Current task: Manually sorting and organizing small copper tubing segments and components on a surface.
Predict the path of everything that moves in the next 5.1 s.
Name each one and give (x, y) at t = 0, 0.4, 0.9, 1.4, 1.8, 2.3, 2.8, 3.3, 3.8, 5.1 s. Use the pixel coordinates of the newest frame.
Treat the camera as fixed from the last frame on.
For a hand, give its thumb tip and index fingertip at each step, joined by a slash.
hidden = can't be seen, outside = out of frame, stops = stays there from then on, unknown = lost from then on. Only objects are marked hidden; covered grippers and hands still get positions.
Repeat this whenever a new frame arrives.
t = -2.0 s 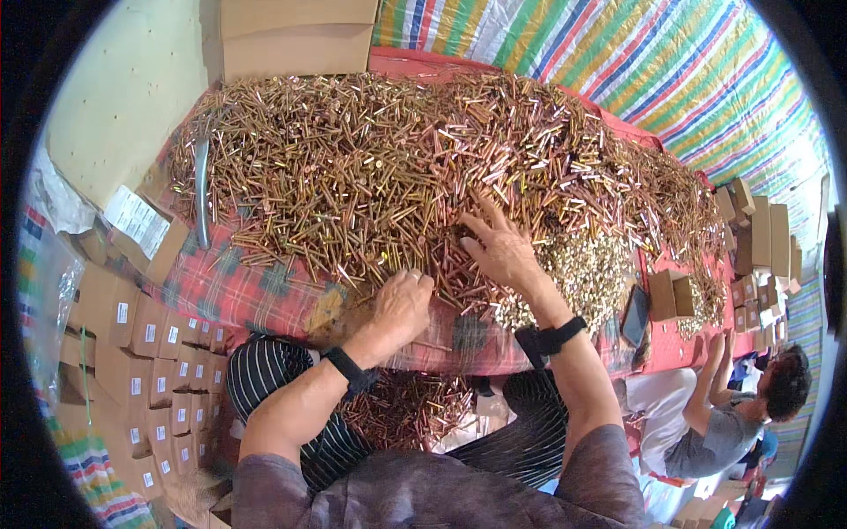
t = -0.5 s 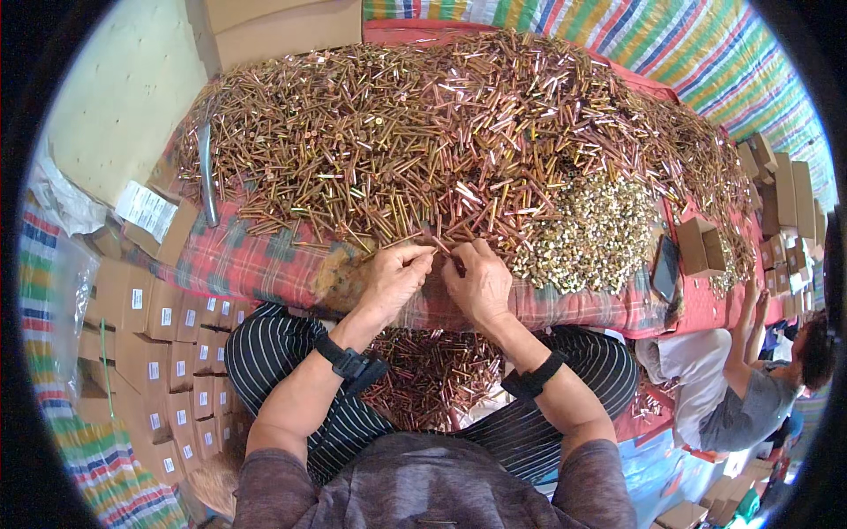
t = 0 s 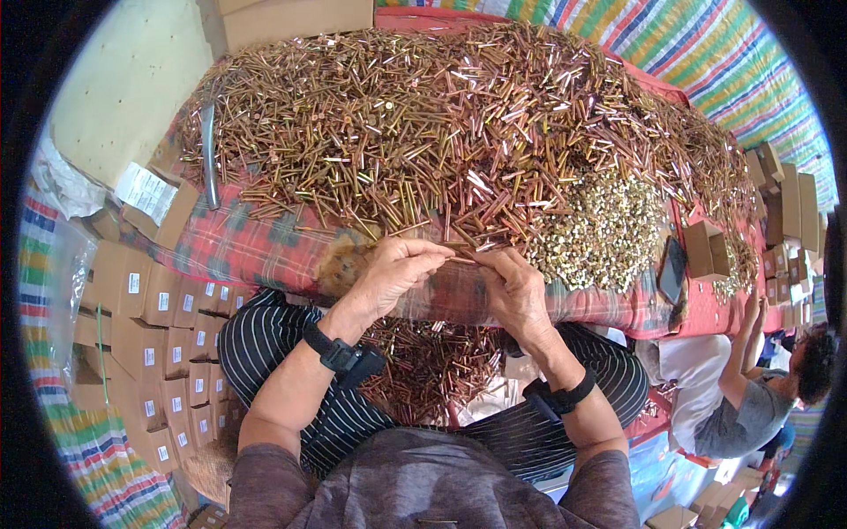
brass-colored screw: (450, 259) (461, 263) (474, 267) (475, 265) (481, 271) (484, 275) (485, 276) (484, 283) (485, 286) (478, 280)
copper tube sleeve: (467, 262) (466, 293) hidden hidden hidden hidden hidden hidden hidden hidden
small brass nut: hidden hidden hidden hidden (507, 270) (491, 276) (493, 277) (488, 283) (488, 286) (482, 281)
left hand: (441, 259)/(450, 257) (470, 279)/(479, 285) (469, 266)/(470, 269) (471, 265)/(470, 267) (476, 268)/(475, 271) (477, 272)/(477, 274) (478, 271)/(475, 273) (479, 280)/(475, 282) (480, 285)/(473, 288) (475, 287)/(468, 286)
right hand: (489, 270)/(483, 259) (478, 296)/(477, 301) (522, 268)/(529, 266) (530, 277)/(528, 265) (515, 276)/(517, 269) (496, 281)/(491, 274) (497, 281)/(496, 275) (491, 287)/(494, 285) (489, 293)/(489, 271) (489, 294)/(487, 278)

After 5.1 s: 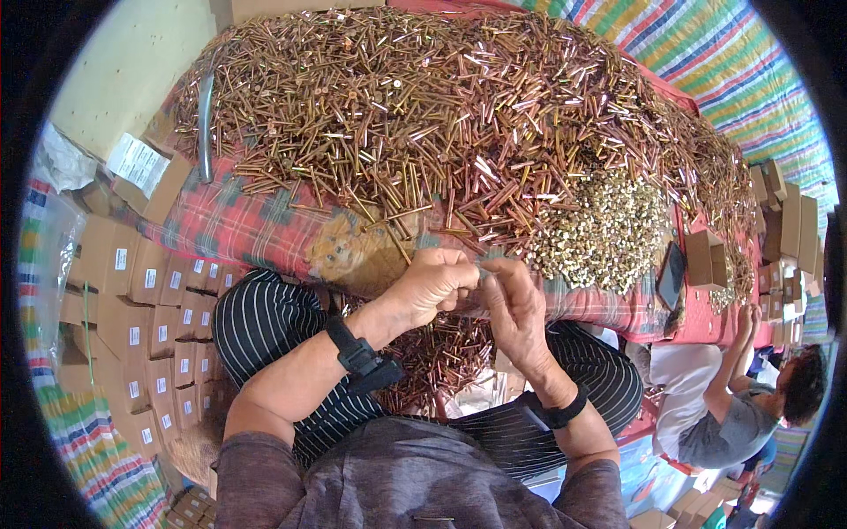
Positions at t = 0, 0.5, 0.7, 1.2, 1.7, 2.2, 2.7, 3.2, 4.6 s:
brass-colored screw: (398, 245) (398, 245) (398, 245) (399, 250) (399, 255) (457, 257) (463, 262) (470, 267) hidden
copper tube sleeve: hidden hidden hidden hidden (455, 254) (474, 261) (465, 285) hidden hidden
left hand: (476, 278)/(468, 277) (473, 275)/(464, 276) (471, 272)/(463, 275) (428, 269)/(421, 263) (406, 242)/(410, 228) (446, 261)/(456, 256) (466, 279)/(477, 283) (460, 260)/(468, 263) (462, 290)/(463, 293)
right hand: (489, 286)/(489, 269) (486, 280)/(488, 282) (483, 279)/(484, 293) (479, 260)/(486, 263) (477, 269)/(473, 255) (491, 269)/(481, 255) (473, 291)/(474, 283) (529, 269)/(530, 261) (474, 270)/(482, 284)

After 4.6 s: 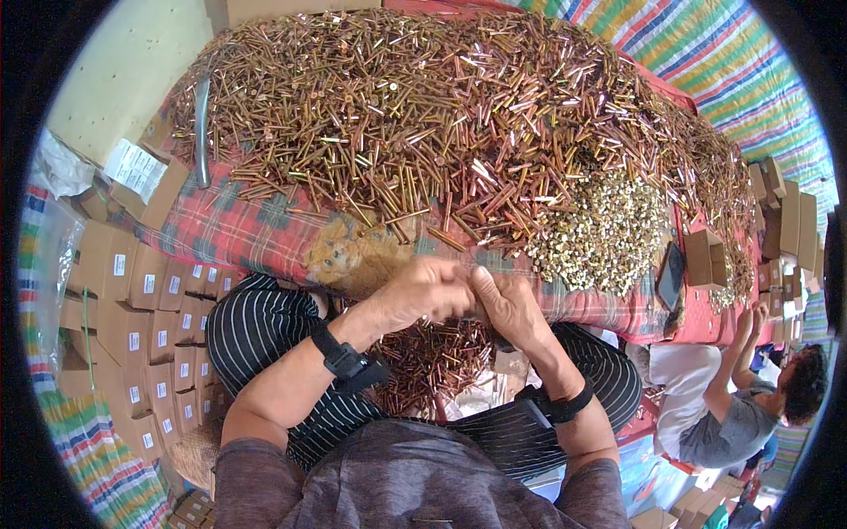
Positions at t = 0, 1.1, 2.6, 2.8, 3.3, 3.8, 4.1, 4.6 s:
brass-colored screw: hidden (460, 253) (474, 260) (472, 262) (474, 260) (477, 262) (478, 267) (477, 269)
copper tube sleeve: (446, 239) (494, 245) hidden hidden hidden hidden hidden hidden
left hand: (460, 294)/(461, 297) (448, 249)/(454, 245) (464, 261)/(470, 260) (462, 263)/(468, 261) (462, 262)/(468, 262) (467, 264)/(471, 265) stops
right hand: (472, 274)/(480, 288) (490, 251)/(507, 230) (538, 273)/(538, 268) (537, 270)/(537, 264) (537, 265)/(537, 261) (498, 271)/(493, 261) (495, 273)/(491, 262) (489, 274)/(490, 270)

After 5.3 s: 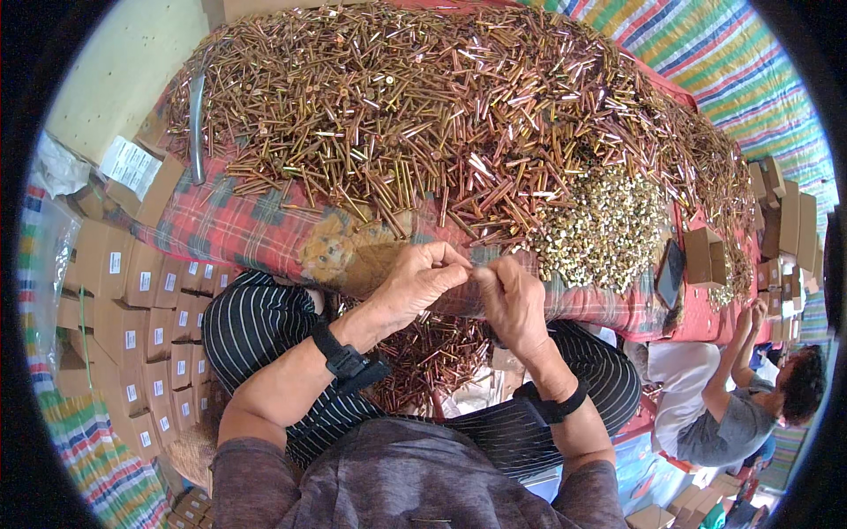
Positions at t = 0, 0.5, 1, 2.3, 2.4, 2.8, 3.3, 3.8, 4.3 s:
brass-colored screw: hidden hidden (396, 234) (475, 258) (475, 258) (476, 259) (472, 257) (473, 263) (471, 267)
copper tube sleeve: (462, 226) (462, 226) (463, 228) (487, 259) (477, 263) hidden hidden hidden hidden
left hand: (466, 272)/(467, 272) (378, 225)/(372, 221) (388, 236)/(380, 230) (470, 264)/(476, 256) (471, 265)/(477, 261) (468, 258)/(473, 258) (462, 258)/(466, 257) (464, 260)/(466, 262) (466, 269)/(467, 268)
right hand: (480, 268)/(489, 277) (492, 259)/(483, 241) (474, 254)/(481, 241) (499, 258)/(495, 254) (487, 267)/(481, 265) (509, 257)/(518, 253) (510, 251)/(510, 241) (482, 266)/(480, 259) (480, 264)/(483, 272)

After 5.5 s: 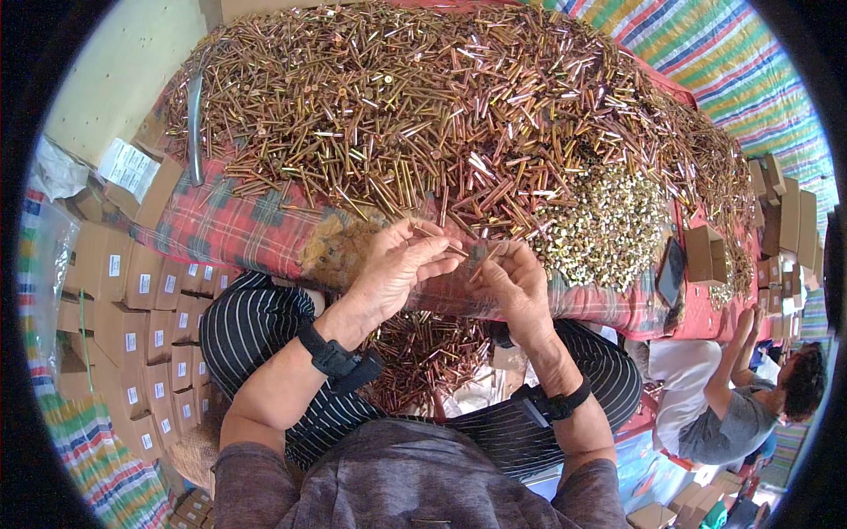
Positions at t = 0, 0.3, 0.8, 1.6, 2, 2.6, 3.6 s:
brass-colored screw: (439, 241) (454, 249) (471, 253) (477, 256) (475, 262) (469, 267) hidden
left hand: (443, 237)/(442, 234) (450, 243)/(447, 240) (457, 249)/(465, 244) (466, 259)/(465, 260) (465, 261)/(464, 264) (467, 275)/(464, 274) (383, 212)/(388, 205)
right hand: (486, 263)/(488, 257) (508, 253)/(516, 242) (502, 256)/(508, 246) (525, 268)/(529, 264) (491, 263)/(491, 261) (479, 266)/(486, 276) (442, 240)/(436, 224)

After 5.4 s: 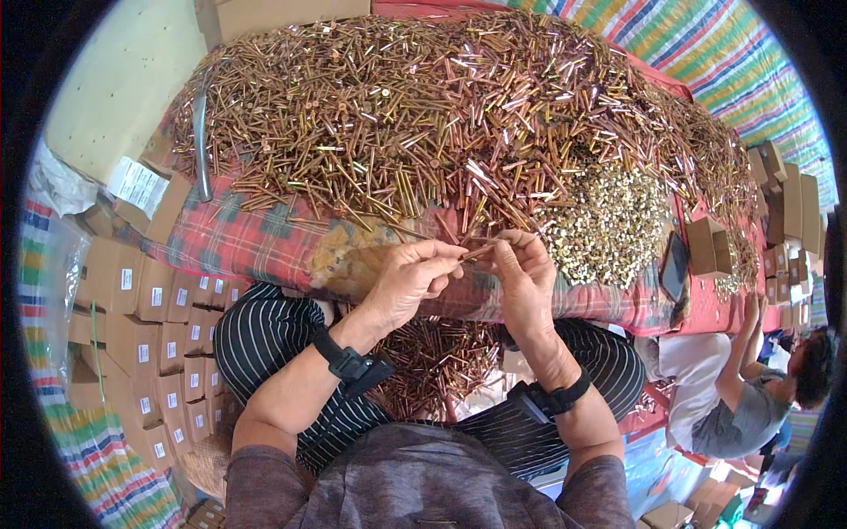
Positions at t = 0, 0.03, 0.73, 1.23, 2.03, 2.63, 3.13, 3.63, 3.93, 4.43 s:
small brass nut: hidden hidden hidden hidden (477, 267) (473, 275) (470, 277) (464, 281) hidden hidden
left hand: (453, 260)/(464, 253) (453, 261)/(465, 253) (461, 262)/(469, 263) (457, 263)/(460, 262) (457, 267)/(459, 266) (462, 271)/(460, 275) (462, 279)/(460, 283) (458, 281)/(456, 284) (460, 312)/(456, 315) (399, 239)/(390, 228)
right hand: (500, 242)/(500, 237) (501, 242)/(501, 237) (495, 270)/(498, 271) (531, 264)/(542, 268) (482, 270)/(481, 266) (477, 275)/(482, 278) (473, 276)/(475, 285) (467, 281)/(473, 285) (469, 275)/(479, 287) (458, 241)/(454, 216)

